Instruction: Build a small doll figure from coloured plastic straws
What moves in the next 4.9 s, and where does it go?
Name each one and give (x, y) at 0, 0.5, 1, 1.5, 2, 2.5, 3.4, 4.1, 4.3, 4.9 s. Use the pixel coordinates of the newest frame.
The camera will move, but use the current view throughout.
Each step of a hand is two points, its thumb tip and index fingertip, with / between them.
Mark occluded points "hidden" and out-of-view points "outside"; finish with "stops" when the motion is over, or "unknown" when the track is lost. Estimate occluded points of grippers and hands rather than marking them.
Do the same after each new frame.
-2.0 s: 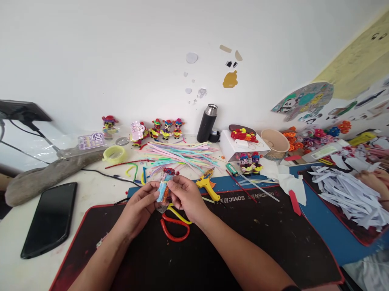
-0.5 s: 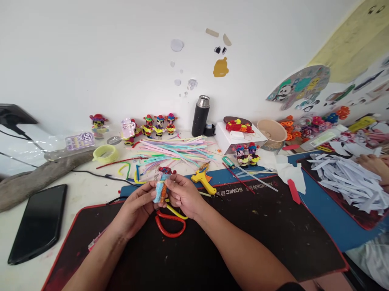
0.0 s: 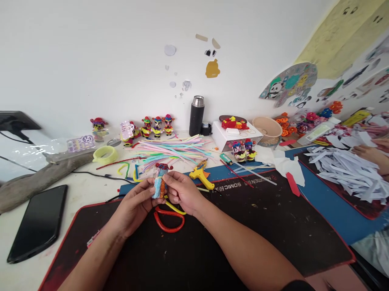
small blue and orange straw doll: (159, 183) (153, 174) (156, 176) (157, 178) (156, 181) (155, 184) (157, 179) stops
left hand: (158, 188)/(159, 183) (159, 184)/(148, 180) (164, 189)/(151, 182) (154, 180)/(154, 180) (154, 181)/(153, 183) (154, 180)/(152, 185) (162, 188)/(155, 180) stops
right hand: (164, 175)/(166, 181) (169, 170)/(162, 176) (157, 183)/(161, 180) (160, 181)/(163, 180) (158, 184)/(161, 183) (155, 187)/(161, 187) (161, 179)/(162, 183) stops

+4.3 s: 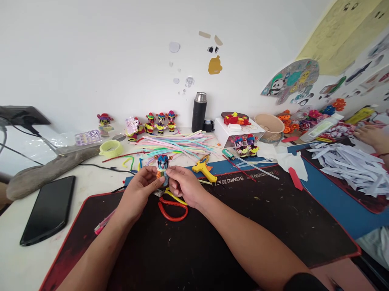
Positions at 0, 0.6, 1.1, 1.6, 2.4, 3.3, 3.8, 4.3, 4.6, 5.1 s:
left hand: (167, 177)/(160, 173) (169, 177)/(160, 172) (169, 177)/(160, 173) (169, 177)/(160, 172) (159, 170)/(157, 174) (160, 170)/(159, 174) unknown
right hand: (165, 169)/(168, 174) (165, 170)/(167, 173) (164, 169)/(166, 174) (165, 168)/(167, 174) (158, 176)/(165, 177) (157, 178)/(165, 178) (155, 179)/(163, 178) stops

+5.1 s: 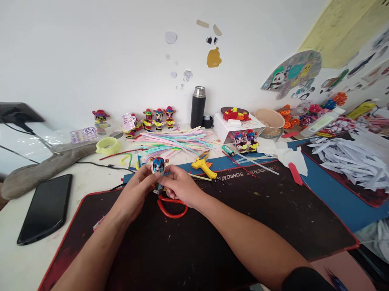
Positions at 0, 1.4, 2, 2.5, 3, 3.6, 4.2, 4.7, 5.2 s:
small blue and orange straw doll: (158, 172) (159, 171) (160, 169) (161, 169) (161, 169) (162, 168) (160, 170) (157, 169) (153, 165)
left hand: (162, 172)/(159, 171) (163, 172)/(161, 169) (165, 179)/(159, 169) (166, 178)/(158, 169) (166, 179)/(158, 170) (162, 173)/(157, 167) (166, 180)/(164, 171) (165, 177)/(161, 168) (162, 174)/(152, 166)
right hand: (152, 177)/(161, 176) (153, 177)/(162, 175) (157, 173)/(162, 173) (160, 168)/(163, 174) (160, 168)/(163, 174) (162, 165)/(166, 174) (159, 168)/(164, 176) (160, 168)/(160, 174) (162, 166)/(161, 171)

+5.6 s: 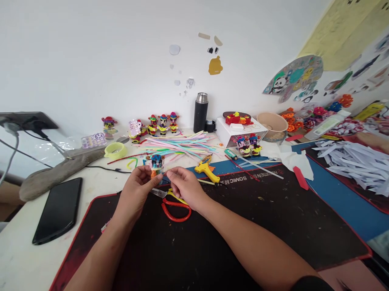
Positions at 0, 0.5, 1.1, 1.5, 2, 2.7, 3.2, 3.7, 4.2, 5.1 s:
left hand: (165, 175)/(152, 170) (165, 175)/(155, 170) (156, 169)/(149, 168) (159, 173)/(157, 166) (160, 173)/(158, 169) (160, 173)/(158, 170) (160, 174)/(158, 172) (158, 174)/(156, 172) (161, 175)/(164, 170) (160, 174)/(164, 173)
right hand: (166, 171)/(168, 177) (163, 174)/(162, 175) (164, 174)/(165, 176) (163, 175)/(164, 177) (163, 176)/(164, 177) (162, 176)/(164, 178) (162, 176)/(164, 178) (161, 177)/(164, 178) stops

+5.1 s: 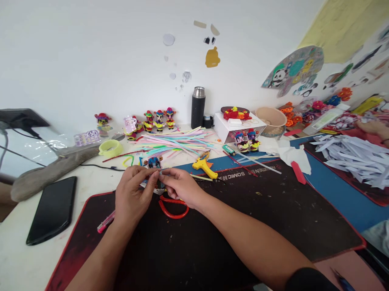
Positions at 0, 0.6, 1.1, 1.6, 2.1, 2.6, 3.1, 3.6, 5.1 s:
left hand: (156, 172)/(160, 171) (157, 173)/(162, 169) (152, 171)/(156, 169) (139, 166)/(143, 171) (146, 168)/(150, 173) (147, 169)/(150, 176) (155, 173)/(157, 180) (157, 173)/(160, 178) (161, 172)/(163, 176)

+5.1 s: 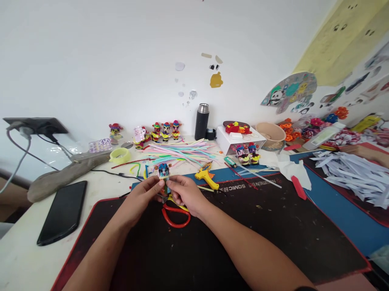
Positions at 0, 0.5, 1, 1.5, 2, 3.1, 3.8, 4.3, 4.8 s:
small blue and orange straw doll: (163, 177) (163, 178) (163, 179) (164, 177) (144, 168) (139, 165) (144, 169) stops
left hand: (167, 180)/(168, 184) (166, 180)/(167, 180) (166, 179)/(166, 180) (168, 186)/(165, 179) (149, 173)/(144, 171) (141, 169)/(140, 169) (146, 171)/(146, 171) stops
right hand: (164, 180)/(165, 182) (163, 182)/(164, 183) (163, 182)/(164, 185) (164, 181)/(165, 181) (182, 170)/(182, 174) (167, 162)/(168, 162) (179, 150)/(181, 152) (179, 149)/(180, 151) (179, 152)/(181, 152)

